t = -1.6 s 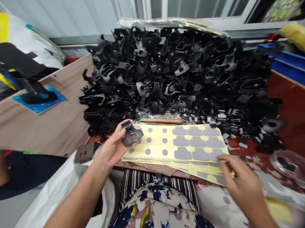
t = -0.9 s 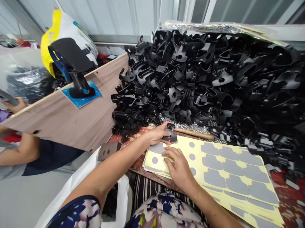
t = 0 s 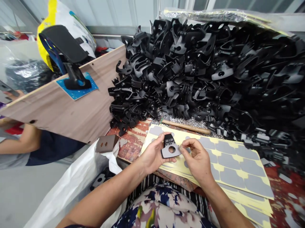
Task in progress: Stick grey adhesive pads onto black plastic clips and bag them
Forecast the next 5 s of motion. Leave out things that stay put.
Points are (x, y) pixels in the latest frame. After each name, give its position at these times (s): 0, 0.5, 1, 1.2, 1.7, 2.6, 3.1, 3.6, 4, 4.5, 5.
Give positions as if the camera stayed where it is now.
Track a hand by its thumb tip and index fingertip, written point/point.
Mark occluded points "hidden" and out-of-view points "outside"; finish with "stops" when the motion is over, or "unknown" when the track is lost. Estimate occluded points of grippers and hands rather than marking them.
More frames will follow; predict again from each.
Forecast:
black plastic clip: (169, 144) (170, 146) (169, 147) (168, 148) (141, 154) hidden hidden hidden hidden hidden hidden
black plastic clip: hidden hidden hidden hidden hidden (161, 144) (142, 121) (157, 156) (150, 146) (160, 142) (159, 143)
grey adhesive pad: (171, 151) (171, 152) (170, 154) (170, 157) (143, 161) hidden hidden hidden hidden hidden hidden
grey adhesive pad: (156, 130) (156, 130) (156, 130) (156, 130) (156, 130) (156, 130) (156, 130) (156, 130) (168, 139) (163, 148) (162, 148)
left hand: (165, 134)/(171, 134) (165, 135)/(171, 135) (176, 149)/(170, 136) (177, 149)/(168, 140) (149, 158)/(144, 142) (156, 151)/(157, 140) (150, 123)/(147, 110) (160, 156)/(169, 148) (156, 146)/(158, 135) (155, 133)/(161, 130) (154, 134)/(159, 131)
right hand: (181, 146)/(183, 146) (180, 149)/(183, 149) (180, 150)/(181, 151) (177, 154)/(175, 149) (169, 156)/(166, 159) (174, 155)/(165, 152) (177, 134)/(170, 127) (163, 135)/(158, 130) (174, 135)/(176, 127) (170, 140)/(172, 138) (169, 141)/(170, 140)

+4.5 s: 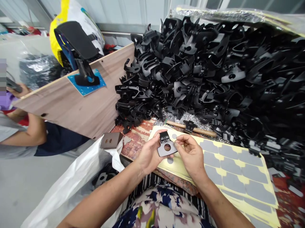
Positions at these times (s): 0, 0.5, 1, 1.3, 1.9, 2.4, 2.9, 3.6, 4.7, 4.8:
black plastic clip: (166, 143) (165, 144) (166, 144) (165, 144) (118, 153) hidden hidden hidden hidden hidden
black plastic clip: hidden hidden hidden hidden hidden hidden (197, 126) (185, 142) (186, 151) (185, 150)
grey adhesive pad: (167, 149) (166, 149) (167, 149) (166, 151) (120, 161) hidden hidden hidden hidden hidden
grey adhesive pad: (214, 176) (214, 176) (214, 176) (214, 176) (214, 176) (214, 176) (214, 176) (214, 176) (182, 155) (182, 157)
yellow backing sheet of pads: (205, 161) (205, 161) (205, 161) (205, 161) (199, 158) (176, 148) (173, 149) stops
left hand: (161, 134)/(166, 132) (159, 134)/(164, 132) (160, 135)/(165, 133) (168, 144)/(165, 134) (134, 154)/(133, 139) (123, 160)/(128, 151) (180, 148)/(177, 131) (193, 145)/(188, 133) (190, 149)/(188, 140) (193, 154)/(186, 140)
right hand: (175, 142)/(177, 140) (174, 143)/(176, 142) (175, 144)/(176, 143) (175, 146)/(175, 145) (196, 166)/(194, 155) (180, 141)/(175, 134) (200, 129)/(192, 118) (189, 176)/(183, 174) (195, 155)/(196, 152) (195, 156)/(196, 151)

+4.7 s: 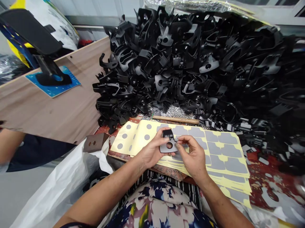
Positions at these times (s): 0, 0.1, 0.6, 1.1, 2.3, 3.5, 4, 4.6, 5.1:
black plastic clip: hidden hidden hidden hidden hidden hidden hidden (227, 122) (196, 140)
grey adhesive pad: (163, 139) (163, 139) (163, 139) (163, 139) (171, 146) (167, 149) hidden hidden hidden
right hand: (178, 143)/(179, 140) (178, 144)/(178, 140) (190, 133)/(191, 129) (194, 113)/(187, 112) (179, 141)/(183, 139) (174, 147)/(172, 138) (177, 147)/(176, 140) (229, 125)/(234, 120) (199, 164)/(194, 163)

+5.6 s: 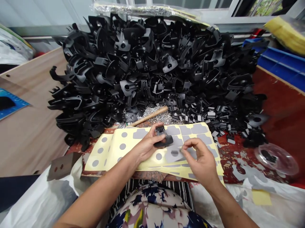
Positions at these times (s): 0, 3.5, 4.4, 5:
left hand: (167, 135)/(164, 125) (140, 175)/(146, 171) (140, 138)/(135, 128) (141, 138)/(137, 129)
right hand: (181, 152)/(182, 149) (218, 115)/(218, 114) (169, 146)/(163, 145) (169, 147)/(167, 144)

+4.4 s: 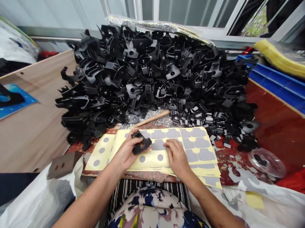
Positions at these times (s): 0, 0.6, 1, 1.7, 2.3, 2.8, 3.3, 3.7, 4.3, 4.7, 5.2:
black plastic clip: (141, 143) (141, 141) (141, 141) (146, 146) (150, 148) (148, 148) (148, 147) hidden hidden hidden hidden
black plastic clip: hidden hidden hidden hidden hidden hidden hidden hidden (180, 99) (155, 144) (144, 134)
grey adhesive pad: (159, 145) (159, 145) (157, 150) (161, 156) (152, 153) (150, 152) (151, 155) hidden hidden hidden hidden
left hand: (144, 139)/(139, 129) (145, 139)/(141, 130) (145, 139)/(140, 130) (145, 139)/(147, 133) (145, 138)/(152, 135) (143, 138)/(149, 135) (152, 147)/(146, 139) unknown
right hand: (171, 147)/(165, 146) (171, 148)/(169, 146) (170, 157)/(168, 151) (169, 151)/(174, 143) (160, 148)/(164, 144) (159, 148)/(162, 145) (156, 150)/(156, 142) (161, 152)/(163, 147) (183, 103)/(184, 97) (171, 144)/(163, 147) (170, 140)/(166, 138)

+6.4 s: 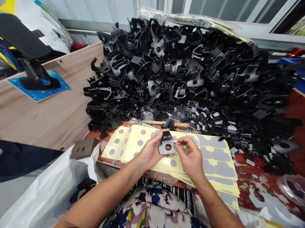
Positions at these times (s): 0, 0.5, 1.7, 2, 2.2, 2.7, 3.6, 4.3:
black plastic clip: hidden hidden (221, 131) (175, 149) (159, 156) (147, 127) (159, 141) (158, 142)
grey adhesive pad: (158, 135) (158, 135) (158, 135) (158, 135) (158, 135) (158, 135) (162, 147) (162, 150)
left hand: (164, 132)/(169, 131) (170, 141)/(168, 132) unknown
right hand: (177, 144)/(177, 142) (175, 145)/(175, 142) (221, 132)/(222, 125) (179, 150)/(180, 140) (159, 156)/(159, 148) (167, 143)/(162, 141) (170, 142)/(173, 139) (167, 148)/(167, 138)

